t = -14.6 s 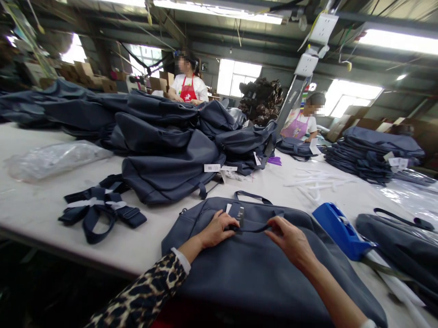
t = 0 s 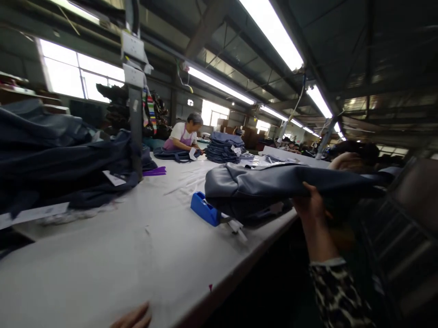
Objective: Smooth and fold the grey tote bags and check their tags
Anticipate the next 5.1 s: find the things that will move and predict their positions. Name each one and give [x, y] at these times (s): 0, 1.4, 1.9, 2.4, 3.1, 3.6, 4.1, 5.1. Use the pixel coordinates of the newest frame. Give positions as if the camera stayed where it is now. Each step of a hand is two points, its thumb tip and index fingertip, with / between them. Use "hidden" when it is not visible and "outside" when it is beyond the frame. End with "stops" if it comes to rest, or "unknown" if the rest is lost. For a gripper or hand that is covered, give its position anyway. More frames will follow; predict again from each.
grey tote bag: [291, 184] [169, 212] stops
grey tote bag: [24, 205] [24, 205] hidden hidden outside outside outside outside
right hand: [303, 182]/[302, 175] [111, 285]/[115, 279] unknown

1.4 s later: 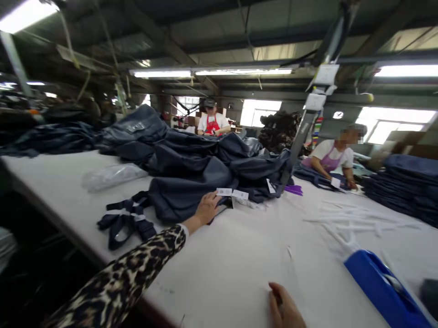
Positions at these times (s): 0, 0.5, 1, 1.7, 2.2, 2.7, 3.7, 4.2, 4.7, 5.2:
grey tote bag: [186, 196] [194, 197] [202, 224] outside outside outside [262, 325] [266, 303] [268, 309] [266, 280]
left hand: [218, 207]/[221, 199] [195, 184]/[193, 180] [212, 172]/[208, 177] [253, 318]/[257, 311] [208, 227]/[223, 218] [202, 224]/[201, 222] [222, 298]/[225, 268] [234, 286]/[234, 287] [240, 286]/[234, 279] [243, 301]/[237, 294]

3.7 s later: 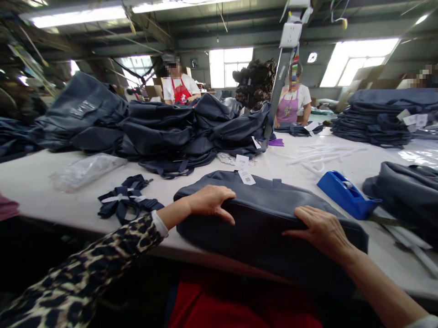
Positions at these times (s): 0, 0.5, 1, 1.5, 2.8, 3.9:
grey tote bag: [267, 223] [267, 215] [269, 216] [264, 205] [261, 209] [282, 210]
left hand: [235, 223]/[232, 206] [242, 216]/[242, 216] [246, 214]/[241, 211] [250, 222]/[245, 220] [262, 231]/[278, 223] [242, 218]/[245, 216]
right hand: [283, 231]/[299, 223] [295, 234]/[294, 232] [285, 254]/[273, 244] [275, 256]/[265, 234] [342, 230]/[353, 225] [287, 232]/[273, 221]

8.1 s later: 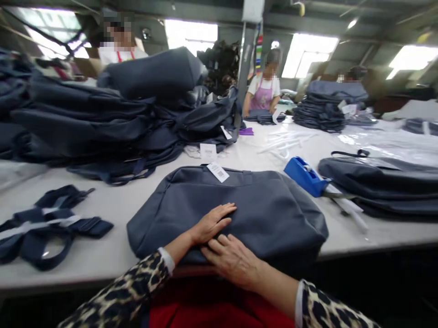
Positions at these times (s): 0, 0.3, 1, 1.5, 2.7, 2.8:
grey tote bag: [229, 217] [219, 218] [211, 208] [211, 200] [217, 200] [217, 200]
left hand: [232, 219]/[240, 210] [233, 228]/[242, 212] [278, 248]/[288, 217] [286, 229]/[301, 221] [290, 250]/[306, 229] [291, 251]/[309, 237]
right hand: [213, 262]/[204, 249] [268, 245]/[257, 233] [319, 230]/[322, 213] [309, 220]/[308, 217] [313, 224]/[310, 218] [315, 226]/[311, 219]

